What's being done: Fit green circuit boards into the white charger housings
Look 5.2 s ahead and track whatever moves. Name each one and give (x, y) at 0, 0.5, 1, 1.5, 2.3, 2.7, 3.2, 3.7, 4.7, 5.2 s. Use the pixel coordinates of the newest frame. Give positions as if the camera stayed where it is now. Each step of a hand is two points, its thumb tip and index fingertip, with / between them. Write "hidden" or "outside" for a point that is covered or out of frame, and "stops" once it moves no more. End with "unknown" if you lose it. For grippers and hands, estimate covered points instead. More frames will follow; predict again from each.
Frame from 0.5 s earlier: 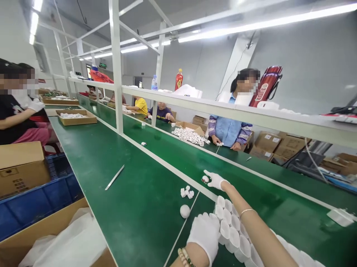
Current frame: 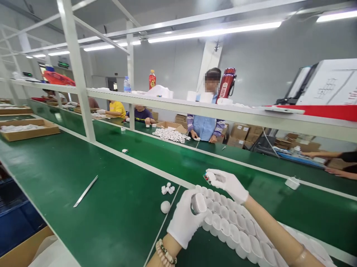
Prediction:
green circuit board with white pad: (208, 177) (252, 248) (246, 260) (244, 261) (234, 242) (243, 248) outside outside outside outside
white charger housing: (199, 203) (235, 245) (240, 247) (240, 247) (235, 238) (242, 243) outside outside outside outside
left hand: (205, 212)/(201, 193) (229, 234)/(235, 237) (238, 242)/(243, 247) (240, 243)/(242, 247) (226, 226)/(238, 237) (226, 228)/(240, 242) outside outside outside outside
right hand: (210, 181)/(207, 172) (258, 260)/(255, 228) outside outside (243, 266)/(237, 255) (243, 258)/(233, 231) outside/(219, 229) outside/(221, 243) (243, 259)/outside (246, 266)/outside

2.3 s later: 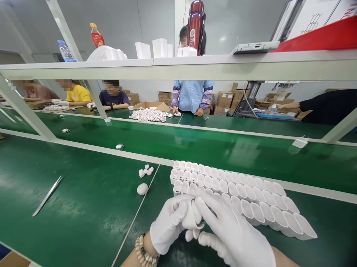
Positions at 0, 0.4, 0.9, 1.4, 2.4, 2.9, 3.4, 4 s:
green circuit board with white pad: (197, 212) (203, 217) (205, 244) (204, 249) (205, 238) (207, 240) (192, 205) hidden
white charger housing: (190, 214) (197, 218) (203, 242) (203, 247) (204, 239) (205, 241) (187, 207) hidden
left hand: (186, 202)/(201, 206) (189, 202)/(203, 211) (213, 241)/(217, 240) (217, 247)/(221, 244) (217, 256)/(210, 258) (220, 260)/(207, 258) (198, 204)/(206, 194) (167, 182)/(169, 178)
right hand: (204, 231)/(196, 226) (202, 227)/(195, 204) (197, 240)/(187, 202) (208, 260)/(186, 215) (205, 225)/(201, 236) (207, 230)/(208, 239) (194, 206)/(186, 197) (169, 150)/(173, 149)

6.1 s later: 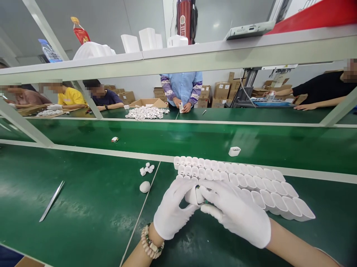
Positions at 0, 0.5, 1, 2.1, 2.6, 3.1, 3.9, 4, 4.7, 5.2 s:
green circuit board with white pad: (199, 195) (194, 204) (197, 213) (213, 190) hidden hidden (241, 150) stops
white charger housing: (192, 195) (192, 205) (195, 213) (209, 192) hidden hidden (240, 153) stops
green circuit board with white pad: (114, 139) (114, 139) (114, 139) (114, 139) (114, 139) (114, 139) (130, 142) (131, 136) hidden (210, 198)
white charger housing: (177, 161) (177, 161) (177, 161) (177, 161) (177, 161) (177, 161) (177, 161) (177, 161) (179, 171) (198, 199)
left hand: (198, 201)/(198, 183) (204, 213)/(206, 204) (217, 233)/(203, 221) (206, 211)/(209, 193) outside (176, 202)/(178, 194) (183, 188)/(182, 179) (175, 181)/(173, 172) (179, 171)/(179, 171) (196, 205)/(203, 184)
right hand: (205, 204)/(207, 207) (202, 200)/(199, 198) (203, 207)/(204, 213) (202, 207)/(196, 207) unknown

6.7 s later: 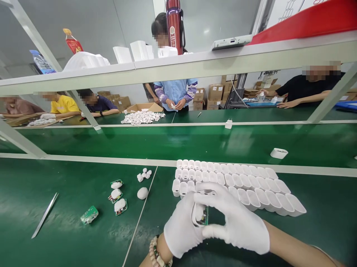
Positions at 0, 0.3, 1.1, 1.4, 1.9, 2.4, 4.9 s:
green circuit board with white pad: (202, 214) (207, 227) (204, 237) (204, 244) (202, 227) (205, 230) (213, 153)
white charger housing: (196, 214) (203, 226) (203, 236) (204, 244) (201, 229) (204, 230) (213, 155)
green circuit board with white pad: (120, 206) (120, 206) (120, 206) (120, 206) (120, 206) (120, 206) (170, 171)
left hand: (209, 223)/(207, 207) (217, 234)/(207, 228) unknown
right hand: (203, 233)/(196, 215) (214, 266)/(201, 233) (206, 251)/(185, 202) (204, 250)/(185, 207) (206, 216)/(201, 225) (199, 219)/(209, 226) (156, 187)/(150, 169)

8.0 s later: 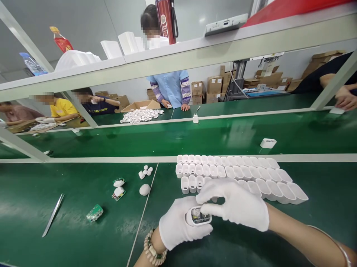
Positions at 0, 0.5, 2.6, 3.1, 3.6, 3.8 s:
green circuit board with white pad: (200, 216) (204, 220) (217, 147) stops
white charger housing: (198, 217) (201, 221) (218, 148) stops
green circuit board with white pad: (118, 182) (118, 182) (132, 166) (163, 178) (203, 193) (203, 194)
white charger housing: (179, 171) (179, 171) hidden (183, 190) (186, 193) (187, 194)
left hand: (209, 227)/(205, 221) (220, 235)/(208, 223) (169, 175)/(171, 174) (187, 195)/(185, 179) stops
right hand: (200, 209)/(197, 209) (205, 211)/(212, 223) (114, 177)/(113, 169) unknown

